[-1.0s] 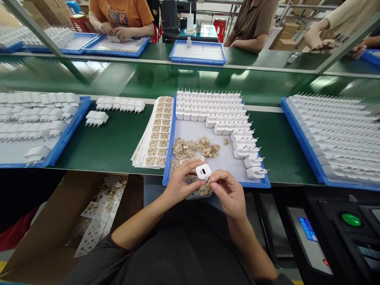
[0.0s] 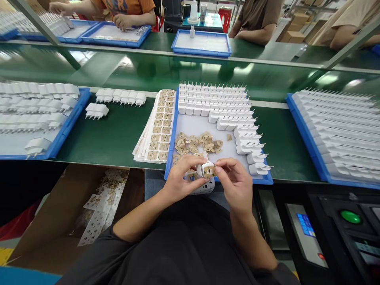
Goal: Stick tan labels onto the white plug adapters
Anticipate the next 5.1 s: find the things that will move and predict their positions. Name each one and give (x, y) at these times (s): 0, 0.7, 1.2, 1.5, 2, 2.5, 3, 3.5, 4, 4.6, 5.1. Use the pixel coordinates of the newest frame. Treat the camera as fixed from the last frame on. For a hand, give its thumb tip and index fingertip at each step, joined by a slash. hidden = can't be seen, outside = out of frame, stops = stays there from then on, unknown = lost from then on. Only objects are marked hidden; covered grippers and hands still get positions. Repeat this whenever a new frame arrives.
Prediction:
white plug adapter: (206, 169) (204, 167) (203, 167) (203, 169) (190, 161) (106, 111) (110, 111) stops
white plug adapter: hidden hidden hidden hidden hidden hidden hidden hidden hidden (246, 138) (204, 159)
white label backing sheet: (202, 184) (202, 184) (202, 184) (202, 184) (202, 184) (191, 178) (192, 175) (195, 173) (198, 177) (200, 188) (201, 188)
tan label: (208, 170) (204, 171) (204, 172) (204, 173) (218, 160) hidden hidden hidden hidden hidden hidden
left hand: (209, 179)/(207, 164) (208, 179)/(206, 167) (207, 176)/(205, 169) (206, 178)/(204, 169) (193, 170)/(189, 156) (115, 113)/(109, 109) (139, 115)/(135, 111) (191, 180)/(195, 173) (190, 179)/(195, 170) (245, 154)/(248, 145) (200, 158)/(205, 143)
right hand: (217, 166)/(216, 166) (209, 167)/(213, 163) (209, 166)/(209, 165) (210, 167)/(207, 164) (225, 156)/(226, 152) (201, 163)/(195, 155) (200, 166)/(195, 164) (197, 179)/(196, 175) (210, 184)/(208, 185) (207, 192)/(206, 194) (209, 188)/(207, 189)

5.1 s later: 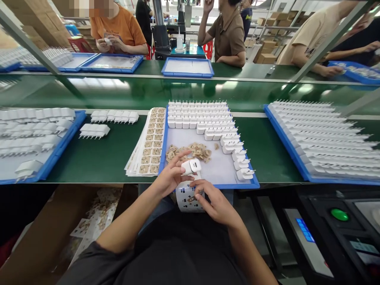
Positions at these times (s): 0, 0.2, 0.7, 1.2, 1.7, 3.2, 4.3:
white plug adapter: (191, 167) (185, 170) (192, 177) (190, 177) (190, 177) (188, 177) (187, 174)
tan label: hidden (195, 191) (203, 183) (196, 178) (195, 178) (192, 181) hidden
left hand: (187, 167)/(191, 153) (191, 179)/(189, 163) (194, 186)/(193, 170) (193, 187)/(192, 171) (193, 187)/(192, 170) (192, 185)/(190, 175) (193, 183)/(189, 169)
right hand: (197, 195)/(195, 197) (200, 191)/(198, 193) (208, 177)/(207, 177) (202, 173)/(202, 173) (201, 174)/(201, 173) (194, 175)/(194, 174) (212, 158)/(212, 151)

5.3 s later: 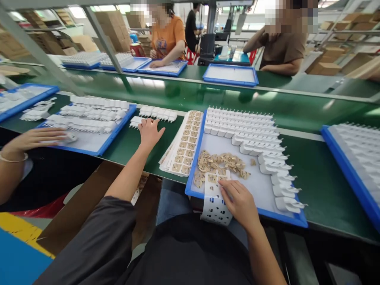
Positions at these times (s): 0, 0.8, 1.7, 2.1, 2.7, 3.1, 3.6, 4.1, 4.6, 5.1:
white plug adapter: (290, 205) (290, 205) (290, 205) (290, 205) (290, 205) (290, 205) (290, 205) (290, 205) (297, 206) (223, 177)
white label backing sheet: (216, 198) (222, 195) (223, 199) (223, 198) (223, 195) (224, 199) (222, 198) (225, 195) (225, 191) (225, 190)
left hand: (168, 128)/(164, 124) (216, 206)/(220, 191) (220, 191)/(221, 179) (220, 189)/(222, 180) (220, 177)/(223, 165) (222, 179)/(223, 169) (221, 172)/(226, 165) (243, 164)/(245, 161) (296, 206)/(296, 212) (223, 187)/(218, 173)
right hand: (222, 189)/(216, 184) (231, 194)/(229, 190) (227, 186)/(224, 183) (225, 185)/(225, 181) (229, 182)/(224, 177) (225, 176)/(220, 172) (223, 181)/(218, 179) (227, 207)/(227, 209) (227, 215)/(227, 217) (226, 213)/(226, 214)

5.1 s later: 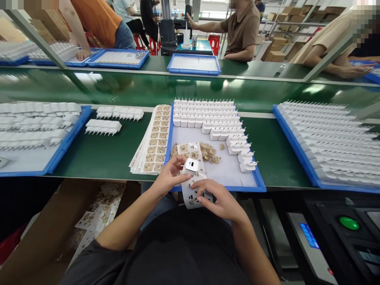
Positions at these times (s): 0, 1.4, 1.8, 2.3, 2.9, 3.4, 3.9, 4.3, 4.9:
white plug adapter: (191, 165) (195, 176) (194, 176) (193, 176) (193, 174) (193, 177) (193, 175) (194, 173) (142, 136)
white label backing sheet: (192, 177) (186, 166) (186, 166) (186, 166) (186, 166) (186, 166) (186, 166) (186, 166) (178, 176)
tan label: (197, 195) (198, 176) (198, 176) (196, 175) (196, 175) (195, 178) (196, 175) (213, 160) hidden
left hand: (192, 175)/(187, 163) (198, 182)/(198, 170) (198, 183)/(197, 170) (198, 182)/(197, 171) (196, 180)/(195, 170) (194, 180)/(195, 172) (196, 180)/(194, 171) (196, 179)/(193, 169) (149, 138)/(143, 130)
right hand: (199, 198)/(198, 199) (204, 173)/(205, 173) (203, 173)/(204, 173) (201, 172)/(203, 173) (195, 176)/(199, 167) (199, 172)/(197, 171) (201, 170)/(200, 170) (217, 163)/(215, 159) (195, 179)/(192, 178)

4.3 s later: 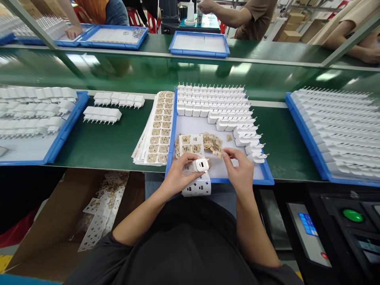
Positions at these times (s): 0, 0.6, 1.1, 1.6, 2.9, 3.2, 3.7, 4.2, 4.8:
white plug adapter: (201, 165) (144, 125) (121, 112) (125, 115) stops
white plug adapter: (220, 126) (220, 126) (220, 126) (220, 126) (220, 126) (220, 122) (219, 147) (207, 160) (204, 166)
white label backing sheet: (195, 163) (191, 168) (192, 169) (197, 168) (195, 163) (198, 170) (200, 171) (195, 167) (188, 158)
tan label: hidden hidden hidden hidden hidden hidden (203, 176) (206, 174) (209, 167)
left hand: (202, 171)/(199, 161) (151, 127)/(145, 118) (130, 116)/(122, 108) (191, 138)/(191, 126) (191, 127)/(195, 122) (219, 127)/(223, 115) (219, 148)/(211, 132) (201, 159)/(203, 155) (208, 174)/(205, 161)
right hand: (225, 155)/(222, 152) (201, 172)/(197, 170) (202, 171)/(198, 169) (208, 169)/(200, 165) (206, 178)/(204, 180) (207, 175)/(205, 177) (209, 174)/(208, 176) (213, 174)/(211, 174) (217, 163)/(216, 163)

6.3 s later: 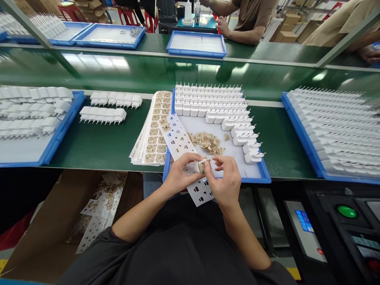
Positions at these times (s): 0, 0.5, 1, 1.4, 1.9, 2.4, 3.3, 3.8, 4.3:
right hand: (210, 162)/(212, 160) (206, 162)/(206, 160) (208, 164)/(207, 162) (209, 162)/(208, 158) (207, 164)/(204, 159) (210, 167)/(209, 167) (209, 163)/(207, 164) stops

